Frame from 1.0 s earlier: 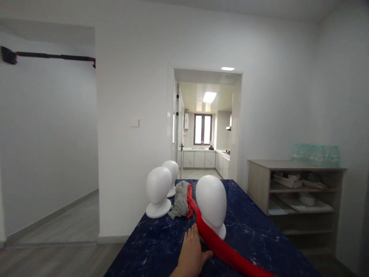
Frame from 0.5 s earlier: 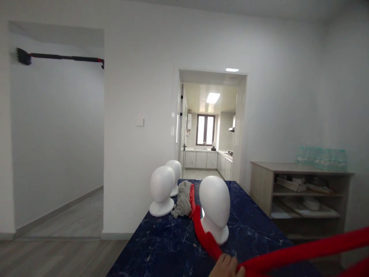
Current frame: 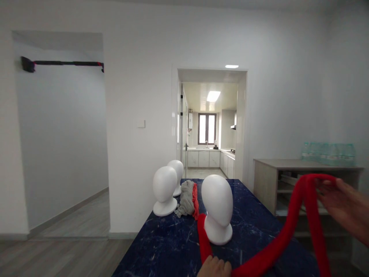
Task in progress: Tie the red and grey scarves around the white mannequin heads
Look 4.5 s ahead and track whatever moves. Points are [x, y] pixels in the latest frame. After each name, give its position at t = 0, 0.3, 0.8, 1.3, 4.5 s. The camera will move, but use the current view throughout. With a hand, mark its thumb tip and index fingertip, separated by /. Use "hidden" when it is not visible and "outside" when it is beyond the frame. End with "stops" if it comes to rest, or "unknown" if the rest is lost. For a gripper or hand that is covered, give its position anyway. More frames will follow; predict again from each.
red scarf: [271, 252] [249, 222] [235, 205] [219, 194] [190, 201]
left hand: [226, 273]/[225, 271] outside/[218, 231] [242, 214]/[245, 223] [234, 133]/[242, 125] unknown

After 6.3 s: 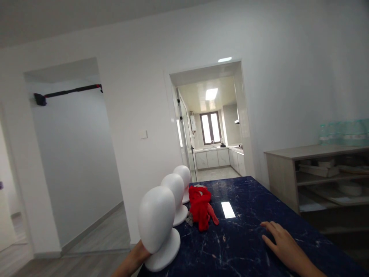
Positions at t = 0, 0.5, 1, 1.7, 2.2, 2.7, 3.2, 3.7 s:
left hand: [154, 245]/[158, 229] [150, 264]/[145, 242] [212, 247]/[215, 248] [232, 245]/[235, 234] [231, 244]/[235, 235] [231, 244]/[234, 234] [216, 227]/[209, 218] [217, 228]/[214, 222]
right hand: [263, 235]/[260, 226] [263, 234]/[260, 226] [254, 229]/[253, 221] [247, 222]/[247, 215] stops

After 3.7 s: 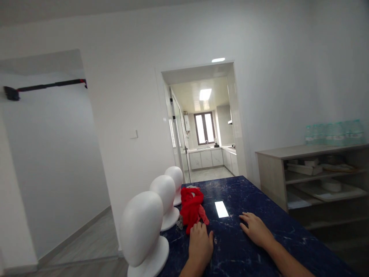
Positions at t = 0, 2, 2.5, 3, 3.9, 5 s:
white mannequin head: [143, 232] [143, 232] [176, 223] [204, 215] [219, 204] [221, 204]

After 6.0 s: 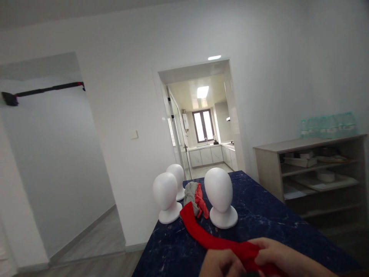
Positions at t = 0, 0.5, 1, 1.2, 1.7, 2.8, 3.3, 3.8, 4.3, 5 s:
red scarf: [225, 246] [251, 234] [244, 233] [238, 234] [231, 235] [238, 192] [242, 163] [240, 208] [240, 214] [236, 213]
left hand: [233, 256]/[238, 258] [215, 256]/[215, 247] [199, 252]/[194, 251] [193, 241]/[185, 252] [185, 238]/[178, 241] [196, 170]/[198, 165] [194, 152]/[197, 152] [189, 191]/[192, 188] [216, 225]/[215, 216] [234, 222]/[231, 216]
right hand: [258, 268]/[244, 261] [286, 212]/[286, 217] [279, 202]/[279, 202] [274, 206]/[274, 206] [277, 211]/[276, 214] [242, 206]/[241, 207] [241, 167]/[242, 166] [231, 199]/[235, 202] [231, 201]/[233, 203] [236, 214]/[236, 209]

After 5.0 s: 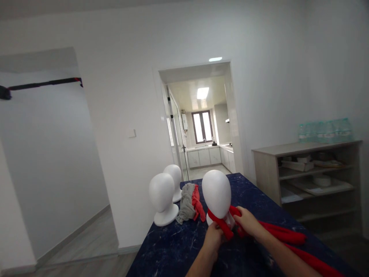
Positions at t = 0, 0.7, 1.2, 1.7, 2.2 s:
red scarf: [234, 218] [224, 223] [225, 224] stops
left hand: [231, 226]/[228, 219] [231, 226]/[230, 216] [225, 230]/[225, 219] [222, 227]/[220, 221] [221, 227]/[219, 222]
right hand: [233, 218]/[233, 213] [222, 230]/[220, 224] [237, 227]/[230, 223] [228, 242]/[222, 230] [229, 246]/[224, 240]

